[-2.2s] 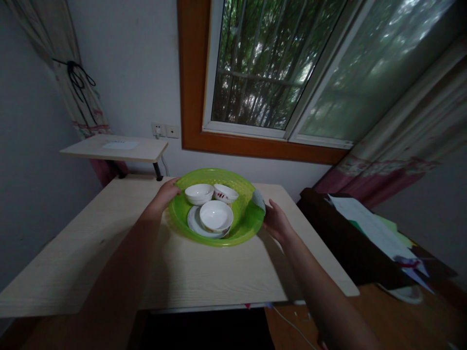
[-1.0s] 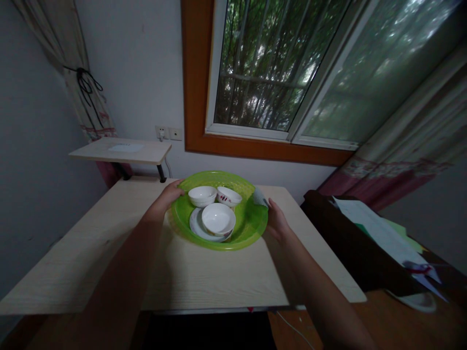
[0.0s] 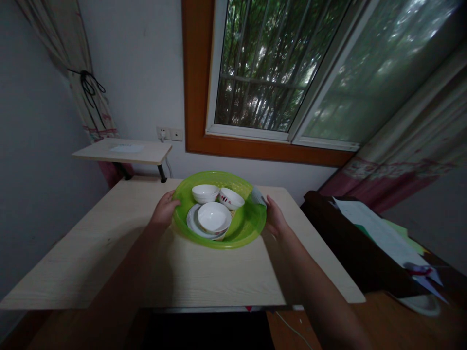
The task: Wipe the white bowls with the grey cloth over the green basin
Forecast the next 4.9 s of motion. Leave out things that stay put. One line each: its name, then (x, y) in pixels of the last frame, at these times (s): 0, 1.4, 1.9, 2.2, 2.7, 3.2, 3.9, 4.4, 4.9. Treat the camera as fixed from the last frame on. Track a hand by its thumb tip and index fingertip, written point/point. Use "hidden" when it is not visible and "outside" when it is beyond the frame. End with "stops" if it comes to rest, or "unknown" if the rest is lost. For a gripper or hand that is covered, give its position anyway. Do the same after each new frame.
left hand: (182, 203)/(181, 191) (182, 206)/(178, 190) (181, 195)/(186, 182) (182, 192)/(184, 183) (185, 204)/(176, 191) (182, 200)/(185, 186) (185, 208)/(178, 199) (181, 200)/(184, 191) (180, 196)/(174, 194)
right hand: (263, 196)/(252, 197) (267, 203)/(254, 201) (263, 194)/(250, 193) (265, 200)/(252, 198) (266, 205)/(253, 199) (266, 200)/(252, 196) (268, 205)/(254, 201) (262, 197)/(249, 195) (265, 202)/(252, 198)

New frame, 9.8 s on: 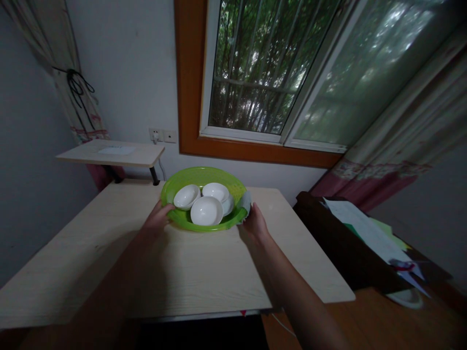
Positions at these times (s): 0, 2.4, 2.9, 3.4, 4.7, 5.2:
green plastic basin with dishes: (204, 199) (206, 198) (206, 199) (207, 198) (209, 202) (211, 206)

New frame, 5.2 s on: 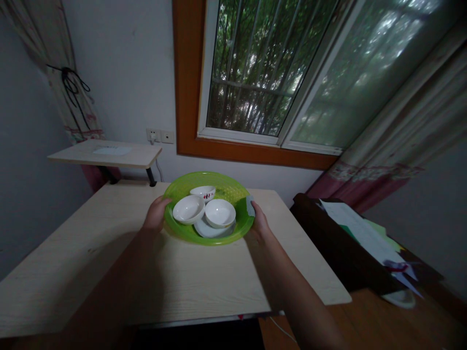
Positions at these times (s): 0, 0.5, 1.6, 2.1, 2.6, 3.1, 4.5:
left hand: (173, 199)/(174, 197) (181, 217)/(179, 204) (179, 216)/(179, 206) unknown

